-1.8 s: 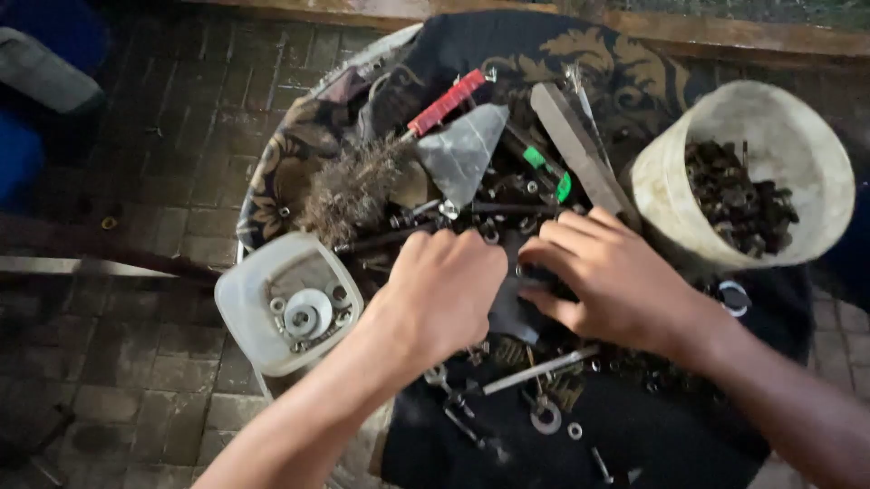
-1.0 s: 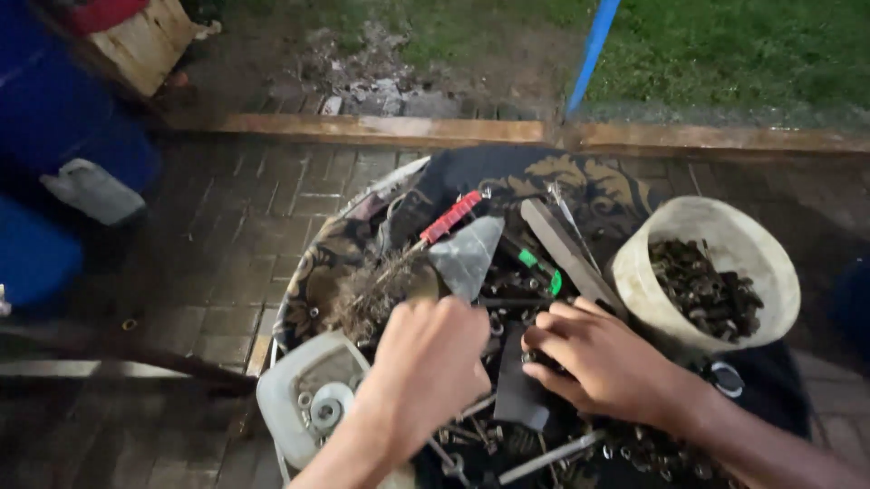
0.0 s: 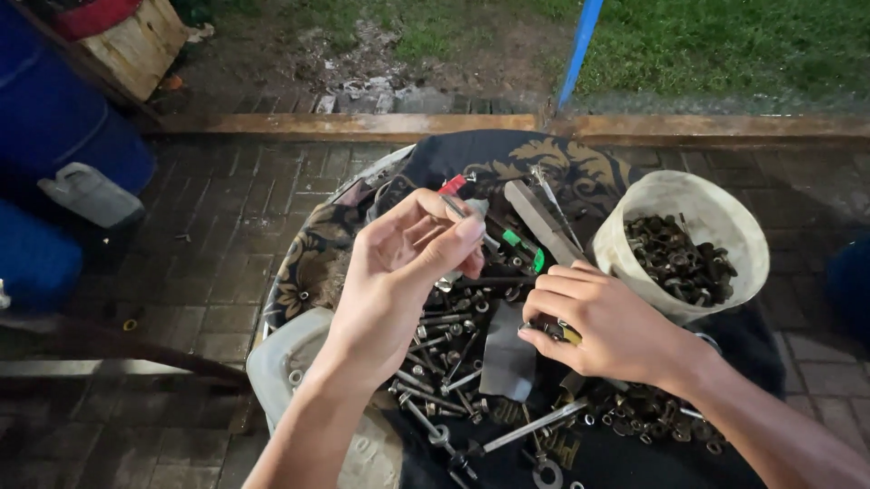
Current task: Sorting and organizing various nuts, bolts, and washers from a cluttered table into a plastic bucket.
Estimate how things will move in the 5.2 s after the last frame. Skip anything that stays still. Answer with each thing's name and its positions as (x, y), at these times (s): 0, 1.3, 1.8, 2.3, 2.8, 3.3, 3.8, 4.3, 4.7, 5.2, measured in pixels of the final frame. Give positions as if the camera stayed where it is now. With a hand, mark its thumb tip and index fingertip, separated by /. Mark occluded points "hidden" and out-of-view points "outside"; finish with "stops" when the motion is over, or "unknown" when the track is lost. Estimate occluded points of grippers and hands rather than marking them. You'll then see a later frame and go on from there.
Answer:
small metal bolt: (469, 224) (515, 251) (527, 265) (531, 281) (531, 278) (541, 270) (538, 296) (539, 309) (537, 308) (544, 323)
left hand: (473, 230)/(459, 242) (527, 265)/(513, 243) (513, 259)/(521, 255) (520, 269)/(527, 271) (518, 269)/(525, 267) (533, 270)/(537, 266) (536, 299)/(544, 292) (529, 313)/(530, 307) (529, 314)/(531, 290) (521, 318)/(533, 307)
right hand: (521, 337)/(535, 325) (548, 309)/(552, 296) (548, 310)/(557, 304) (553, 304)/(558, 301) (565, 306)/(562, 302) (554, 314)/(554, 300) (556, 307)/(550, 291) (540, 321)/(541, 295) (544, 323)/(550, 303) (547, 340)/(548, 315)

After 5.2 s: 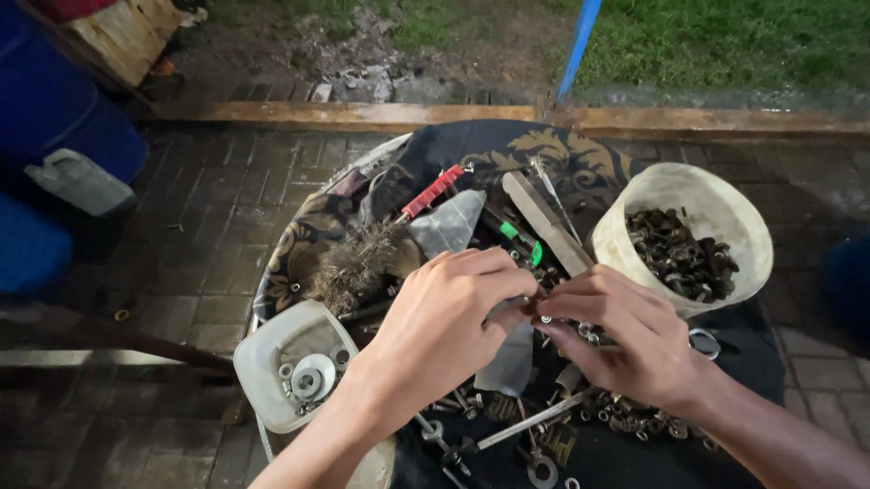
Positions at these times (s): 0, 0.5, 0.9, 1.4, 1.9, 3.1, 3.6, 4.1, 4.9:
small metal bolt: (540, 315) (542, 303) (525, 287) (541, 289) (548, 279) (552, 302) (560, 295) (545, 288) (540, 290)
left hand: (516, 310)/(529, 298) (529, 310)/(528, 296) (527, 297)/(517, 284) (530, 295)/(521, 285) (528, 279)/(534, 269) (558, 313)/(544, 305) (561, 300)/(556, 292) (573, 316)/(555, 281) (578, 333)/(551, 291)
right hand: (542, 332)/(543, 307) (543, 322)/(560, 300) (553, 322)/(585, 344) (540, 308)/(547, 278) (550, 294)/(557, 278) (545, 309)/(544, 288) (550, 300)/(551, 295) (553, 303)/(548, 296) (547, 323)/(550, 299)

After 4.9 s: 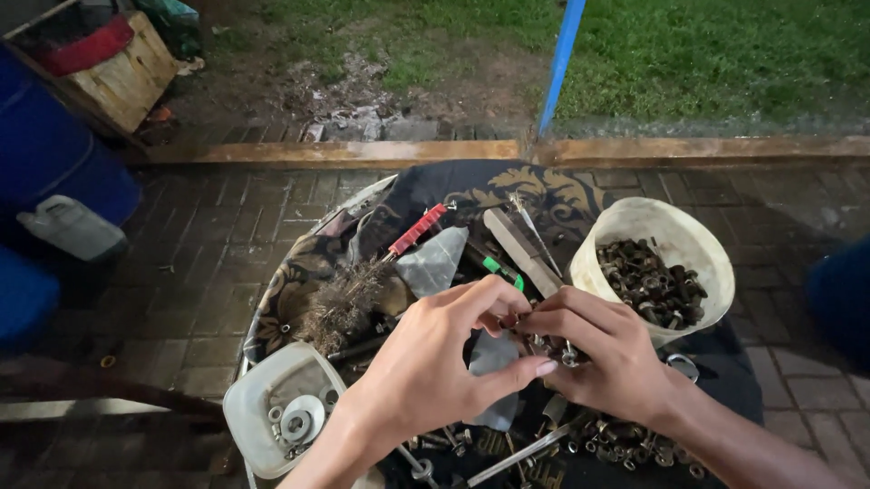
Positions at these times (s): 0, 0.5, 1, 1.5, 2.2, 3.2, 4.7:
small metal bolt: (514, 323) (516, 328) (521, 317) (534, 319) (525, 323) (554, 352) (539, 318)
left hand: (547, 364)/(522, 325) (546, 367)/(516, 305) (545, 379)/(526, 314) (525, 333)/(509, 326) (521, 339)/(522, 311) (542, 351)/(554, 348) (530, 326)/(502, 354)
right hand: (524, 355)/(525, 331) (527, 356)/(530, 330) (521, 341)/(531, 325) (535, 329)/(543, 316) (545, 332)/(544, 317) (548, 351)/(544, 331) (563, 328)/(549, 318)

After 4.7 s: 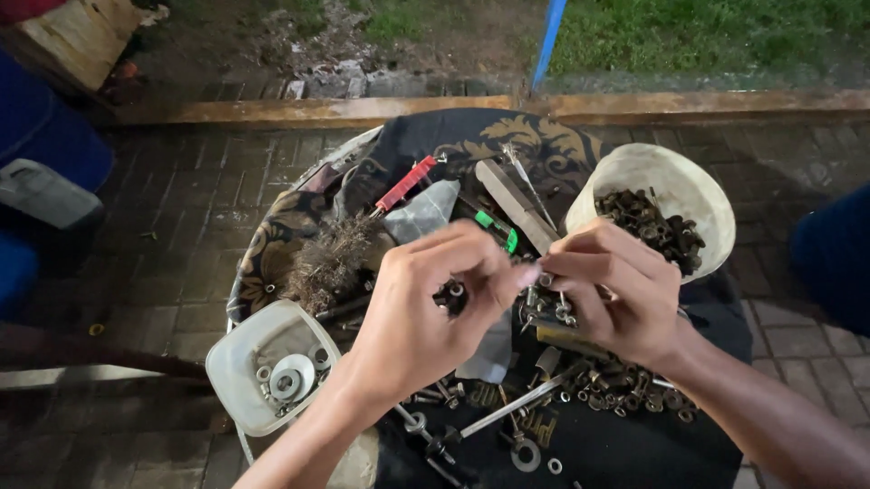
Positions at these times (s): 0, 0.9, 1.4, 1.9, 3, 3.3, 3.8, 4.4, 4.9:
small metal bolt: (538, 266) (536, 285) (539, 285) (532, 286) (523, 280) (524, 276) hidden hidden hidden
left hand: (530, 272)/(500, 303) (535, 293)/(520, 299) (528, 280)/(546, 288) (524, 291)/(526, 292) (508, 295)/(511, 257) (463, 306)/(481, 305) (431, 338)/(450, 348) (420, 339)/(433, 358) (411, 345)/(458, 356)
right hand: (563, 277)/(548, 268) (528, 292)/(524, 268) (547, 269)/(543, 274) (532, 280)/(523, 275) (518, 302)/(520, 264) (523, 289)/(512, 268) (493, 304)/(483, 301) (491, 312)/(470, 304) (511, 295)/(479, 276)

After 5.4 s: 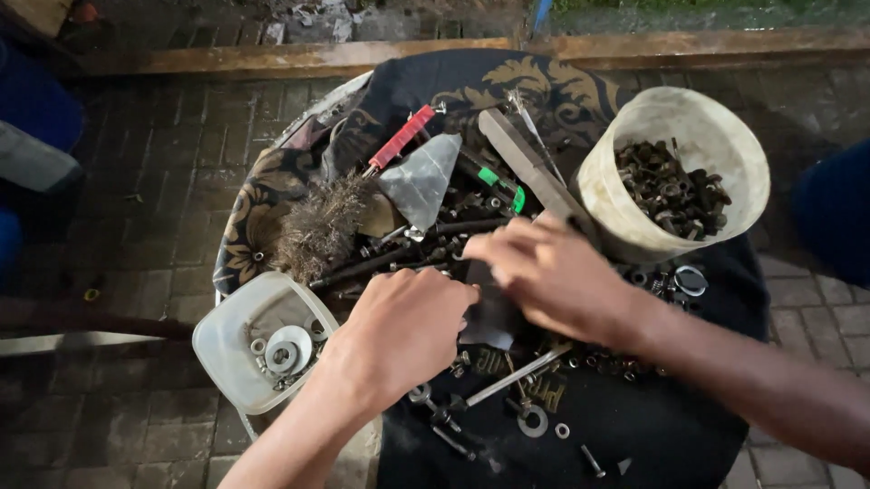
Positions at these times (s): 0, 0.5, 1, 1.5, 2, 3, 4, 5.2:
left hand: (424, 316)/(456, 327) (425, 315)/(439, 334) (453, 319)/(441, 332) (451, 322)/(439, 331) (450, 322)/(438, 331) (450, 314)/(446, 333) (445, 335)/(440, 353) (447, 332)/(437, 346)
right hand: (516, 284)/(471, 250) (511, 296)/(468, 270) (511, 303)/(467, 274) (506, 298)/(471, 287) (504, 297)/(473, 276) (505, 292)/(485, 279) (503, 344)/(484, 326) (502, 340)/(478, 324)

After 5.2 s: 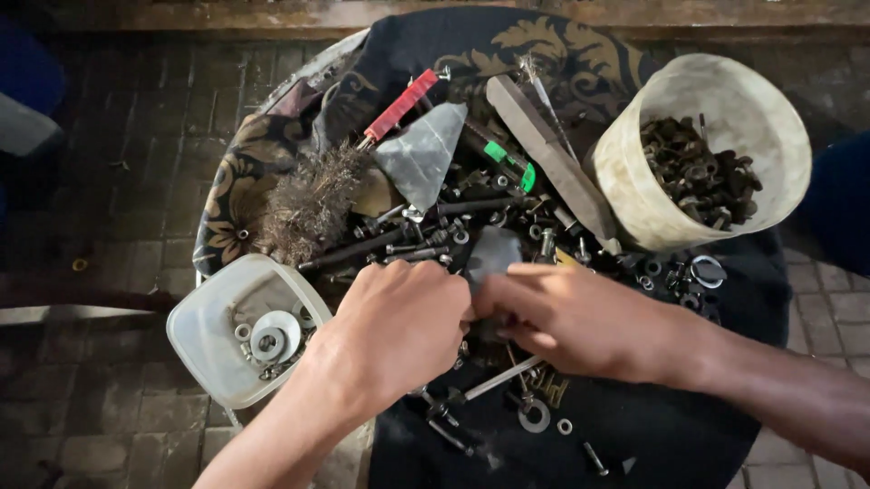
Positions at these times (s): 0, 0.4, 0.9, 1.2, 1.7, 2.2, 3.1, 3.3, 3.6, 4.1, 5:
small metal bolt: hidden hidden hidden hidden hidden hidden (526, 228) (539, 223) (542, 213) (529, 214) hidden
left hand: (448, 320)/(437, 335) (455, 324)/(441, 333) (454, 322)/(434, 331) (450, 319)/(431, 335) (450, 319)/(433, 332) (468, 329)/(465, 323) (527, 241)/(515, 239) (533, 237)/(529, 230) (541, 231)/(536, 229) (525, 231)/(514, 233) (471, 294)/(447, 306)
right hand: (507, 329)/(482, 312) (521, 327)/(487, 275) (521, 331)/(468, 293) (498, 341)/(469, 316) (503, 319)/(477, 303) (523, 285)/(527, 281) (541, 235)/(572, 228) (556, 227)/(572, 210) (565, 217)/(588, 196) (523, 263)/(541, 221) (511, 269)/(502, 264)

